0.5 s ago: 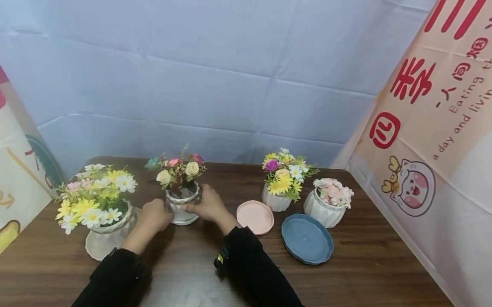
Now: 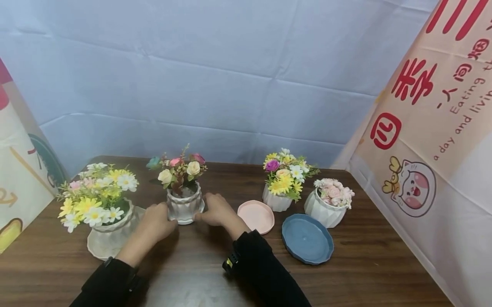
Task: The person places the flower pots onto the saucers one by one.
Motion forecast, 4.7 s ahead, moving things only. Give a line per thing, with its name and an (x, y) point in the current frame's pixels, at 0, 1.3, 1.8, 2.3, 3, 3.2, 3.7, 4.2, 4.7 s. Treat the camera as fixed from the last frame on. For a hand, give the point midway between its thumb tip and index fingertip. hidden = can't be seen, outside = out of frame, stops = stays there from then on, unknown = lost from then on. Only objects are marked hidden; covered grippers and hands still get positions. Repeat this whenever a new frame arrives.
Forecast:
left hand: (176, 218) (197, 238) (213, 235) (223, 233) (235, 231) (237, 230) (240, 227) (242, 227) (243, 225)
right hand: (204, 207) (220, 219) (235, 213) (253, 210) (271, 209) (276, 208) (288, 206) (288, 199) (284, 192)

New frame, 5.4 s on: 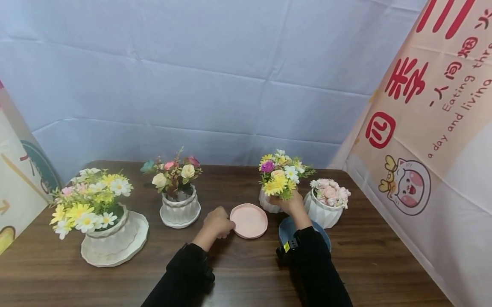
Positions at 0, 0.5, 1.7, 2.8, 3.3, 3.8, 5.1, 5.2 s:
pink saucer: (248, 221) (248, 221) (244, 216) (227, 206) stops
left hand: (235, 227) (236, 224) (234, 218) (219, 212) stops

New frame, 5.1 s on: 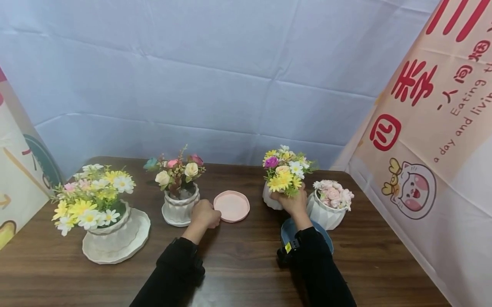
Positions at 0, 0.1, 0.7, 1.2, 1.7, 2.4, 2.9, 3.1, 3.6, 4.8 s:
white pot with yellow and purple flowers: (281, 182) (282, 181) (281, 180) (270, 180) (254, 181) (235, 186) (233, 190) stops
right hand: (285, 186) (286, 184) (284, 183) (273, 185) (258, 187) (243, 190) (241, 194) (237, 195) stops

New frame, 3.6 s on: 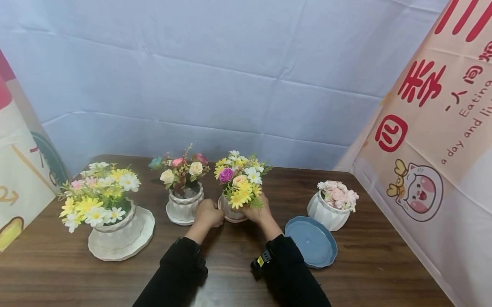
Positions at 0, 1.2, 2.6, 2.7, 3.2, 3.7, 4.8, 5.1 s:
left hand: (225, 216) (227, 217) (228, 228) (228, 228) (234, 233) (252, 237) (280, 247) (285, 247)
right hand: (241, 195) (241, 197) (256, 215) (256, 215) (263, 218) (277, 219) (313, 222) (320, 223)

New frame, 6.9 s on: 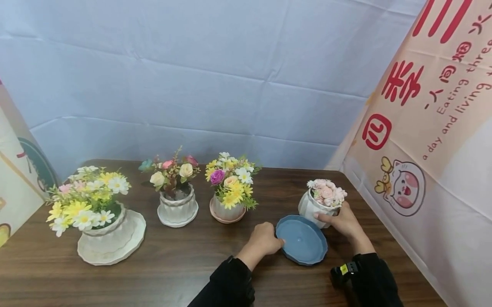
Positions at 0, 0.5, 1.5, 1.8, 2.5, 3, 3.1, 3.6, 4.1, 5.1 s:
blue saucer: (301, 240) (301, 240) (301, 239) (301, 237) (294, 232) (282, 217) (280, 215) stops
left hand: (285, 240) (286, 239) (285, 240) (283, 238) (277, 234) (270, 220) (267, 216) (266, 217) stops
right hand: (327, 205) (330, 207) (332, 208) (334, 209) (334, 208) (334, 208) (334, 208) (334, 209) (333, 207) (338, 201)

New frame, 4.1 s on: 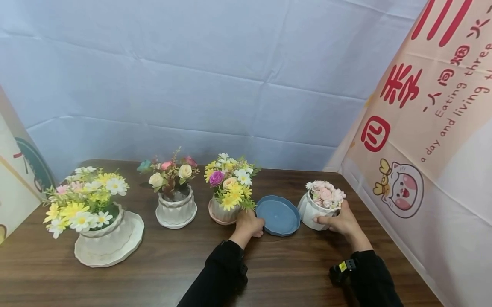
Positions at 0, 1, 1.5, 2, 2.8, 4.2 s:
white ribbed pot with pale pink flowers: (321, 206) (325, 202) (325, 202) (314, 202) (293, 201) (281, 206)
right hand: (332, 208) (337, 203) (338, 202) (328, 202) (307, 201) (296, 204)

